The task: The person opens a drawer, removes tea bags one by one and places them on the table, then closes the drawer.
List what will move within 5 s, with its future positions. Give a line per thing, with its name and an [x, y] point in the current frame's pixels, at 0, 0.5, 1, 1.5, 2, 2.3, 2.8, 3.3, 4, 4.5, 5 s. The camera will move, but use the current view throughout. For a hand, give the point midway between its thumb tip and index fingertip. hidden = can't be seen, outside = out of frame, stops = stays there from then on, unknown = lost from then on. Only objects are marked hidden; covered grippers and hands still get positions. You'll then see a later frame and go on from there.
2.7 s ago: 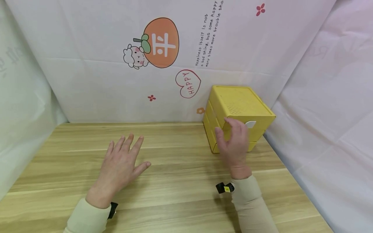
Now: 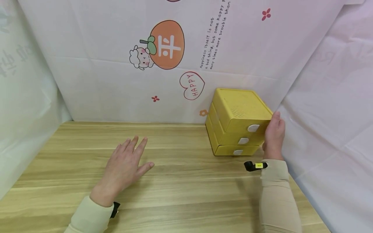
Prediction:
yellow three-drawer box: [240, 122] [240, 122] [238, 122] [235, 122] [231, 123] [228, 123] [222, 123] [218, 123] [213, 123] [209, 123] [206, 124]
yellow drawer with white handle: [252, 127] [251, 128] [249, 128] [246, 129] [242, 130] [237, 130] [232, 131] [227, 131] [219, 131] [214, 130] [209, 131]
right hand: [280, 114] [275, 115] [274, 117] [271, 119] [267, 118] [264, 115] [258, 115] [254, 114] [247, 114] [240, 114] [235, 114]

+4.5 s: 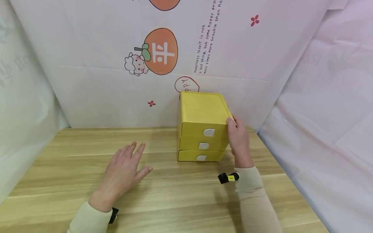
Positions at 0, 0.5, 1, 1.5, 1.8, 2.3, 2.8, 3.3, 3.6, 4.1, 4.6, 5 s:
yellow three-drawer box: [203, 126] [200, 126] [198, 126] [195, 126] [193, 126] [190, 126] [187, 126] [183, 127] [181, 127] [178, 127] stops
yellow drawer with white handle: [207, 132] [203, 133] [200, 133] [197, 132] [195, 132] [192, 133] [189, 133] [185, 134] [183, 134] [180, 134] stops
left hand: [151, 156] [150, 154] [153, 151] [159, 137] [166, 127] [170, 112] [170, 114] [166, 114] [163, 113] [160, 114] stops
right hand: [233, 116] [229, 116] [227, 116] [224, 116] [222, 116] [219, 116] [216, 116] [212, 116] [209, 116] [205, 116] stops

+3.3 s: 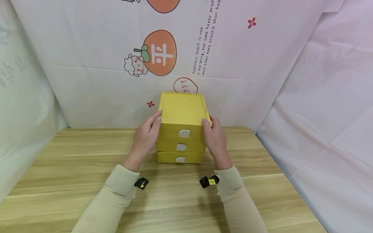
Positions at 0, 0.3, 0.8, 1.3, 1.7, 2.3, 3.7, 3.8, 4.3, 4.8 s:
yellow drawer with white handle: [184, 134] [181, 133] [178, 134] stops
left hand: [165, 114] [162, 113] [159, 113] stops
right hand: [210, 116] [207, 116] [204, 116] [203, 115] [202, 114] [202, 114] [198, 112] [194, 115] [178, 129] [175, 135]

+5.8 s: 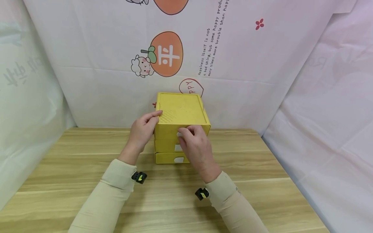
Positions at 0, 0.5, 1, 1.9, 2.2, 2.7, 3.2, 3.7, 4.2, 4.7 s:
yellow drawer with white handle: [181, 134] [182, 136] [182, 139] [183, 145] [183, 147] [183, 151] [184, 155] [185, 159] [185, 163] [185, 166]
right hand: [182, 135] [183, 137] [183, 141] [185, 148] [185, 150] [184, 155] [185, 160] [186, 163] [186, 167] [186, 170]

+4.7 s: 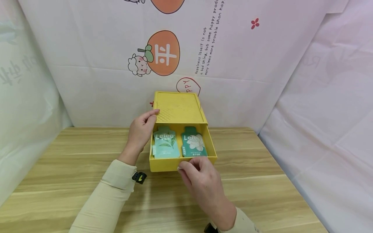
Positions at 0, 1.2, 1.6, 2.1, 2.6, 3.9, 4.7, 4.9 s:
teal tea bag with white flower: [194, 143] [194, 143] [194, 143] [194, 143] [194, 143] [194, 143] [183, 143] [184, 144]
right hand: [183, 167] [183, 172] [185, 172] [191, 157] [201, 130] [193, 154] [191, 153] [190, 152]

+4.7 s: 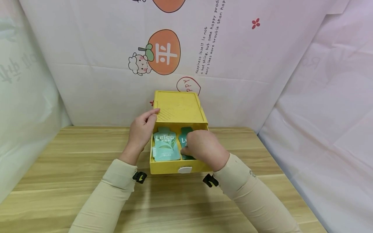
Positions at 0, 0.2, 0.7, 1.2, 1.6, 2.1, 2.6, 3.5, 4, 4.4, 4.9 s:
teal tea bag with white flower: [185, 143] [186, 143] [187, 144] [185, 143] [186, 142] [190, 142] [196, 141] [202, 140] [211, 125] [217, 114] [223, 109]
right hand: [192, 153] [191, 152] [191, 153] [191, 151] [192, 147] [193, 144] [197, 139] [202, 132] [212, 118] [222, 107] [231, 103]

